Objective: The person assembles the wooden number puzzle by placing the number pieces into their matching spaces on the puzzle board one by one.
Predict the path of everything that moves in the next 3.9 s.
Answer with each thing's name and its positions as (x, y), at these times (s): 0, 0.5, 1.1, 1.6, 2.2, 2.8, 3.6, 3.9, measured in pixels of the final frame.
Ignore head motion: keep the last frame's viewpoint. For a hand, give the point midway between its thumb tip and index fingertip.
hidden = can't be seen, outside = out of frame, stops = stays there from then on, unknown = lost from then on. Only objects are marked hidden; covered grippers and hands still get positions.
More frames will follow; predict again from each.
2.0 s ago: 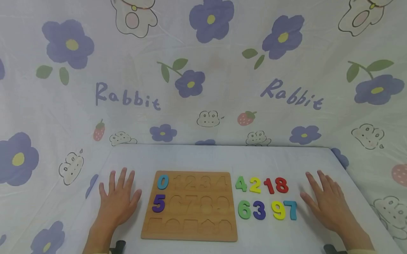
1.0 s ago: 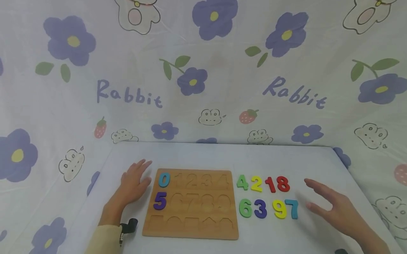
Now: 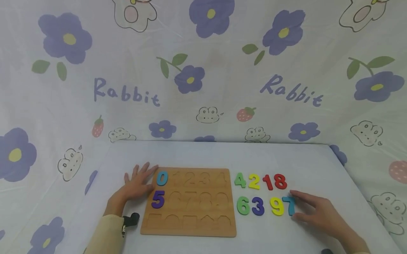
blue number 7 piece: (291, 205) (291, 205) (292, 197) (265, 189) (232, 186) (203, 189) (190, 199) (190, 199)
right hand: (285, 197) (284, 198) (286, 191) (262, 185) (232, 181) (205, 184) (192, 192) (192, 192)

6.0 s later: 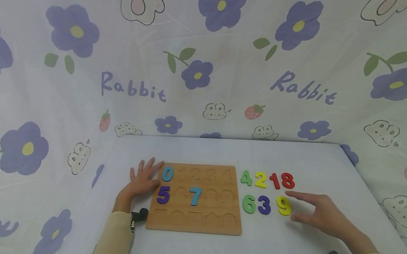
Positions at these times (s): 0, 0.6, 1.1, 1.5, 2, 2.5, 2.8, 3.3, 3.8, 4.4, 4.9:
yellow number 9 piece: (284, 205) (284, 205) (284, 204) (283, 202) (271, 198) (254, 191) (244, 191) (233, 196) (228, 199) stops
right hand: (282, 198) (279, 200) (279, 198) (278, 196) (269, 192) (253, 185) (244, 185) (233, 190) (228, 192) (230, 190) (254, 186)

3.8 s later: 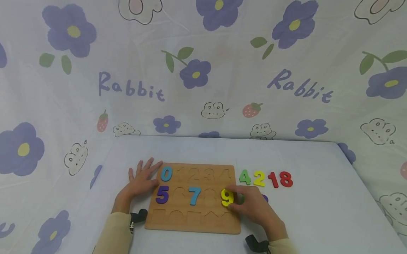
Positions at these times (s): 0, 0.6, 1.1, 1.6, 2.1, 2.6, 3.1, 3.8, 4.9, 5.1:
purple number 3 piece: (265, 199) (265, 199) (265, 199) (265, 199) (265, 199) (265, 199) (263, 204) (262, 204) (258, 185) (250, 178)
right hand: (227, 191) (229, 189) (252, 185) (272, 191) (271, 193) (263, 194) (259, 195) (259, 195) (256, 179) (249, 172)

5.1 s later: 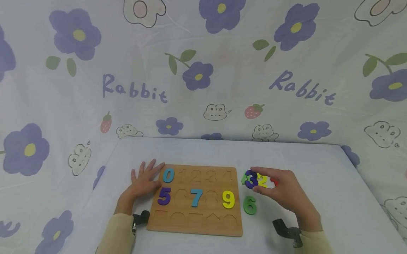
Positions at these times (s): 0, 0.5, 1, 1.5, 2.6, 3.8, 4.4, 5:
purple number 3 piece: (252, 179) (233, 169) (217, 169) (212, 175) stops
right hand: (251, 174) (234, 165) (220, 164) (214, 169) (217, 170) (249, 192) (247, 197) (249, 197)

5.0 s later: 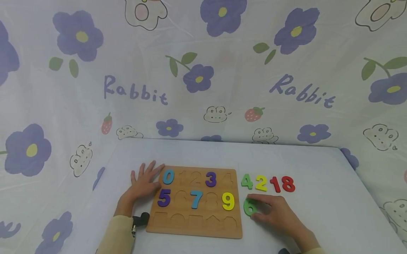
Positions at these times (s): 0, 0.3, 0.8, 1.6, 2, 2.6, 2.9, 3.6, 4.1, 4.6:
green number 6 piece: (250, 207) (252, 204) (239, 191) (202, 186) (189, 188) (182, 196) stops
right hand: (248, 199) (249, 196) (239, 185) (204, 180) (194, 182) (185, 188) (183, 191) (183, 192) (192, 187) (229, 178)

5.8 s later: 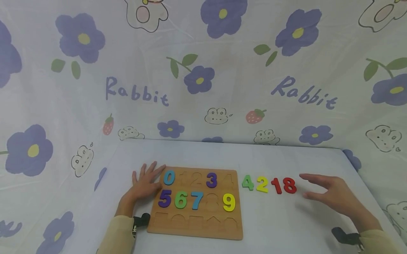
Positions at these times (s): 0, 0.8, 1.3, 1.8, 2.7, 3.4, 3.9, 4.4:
red number 8 piece: (289, 186) (290, 185) (290, 185) (287, 185) (256, 196) (232, 196) (218, 200) (212, 202)
right hand: (294, 180) (283, 178) (283, 179) (282, 180) (255, 187) (233, 187) (219, 192) (212, 195)

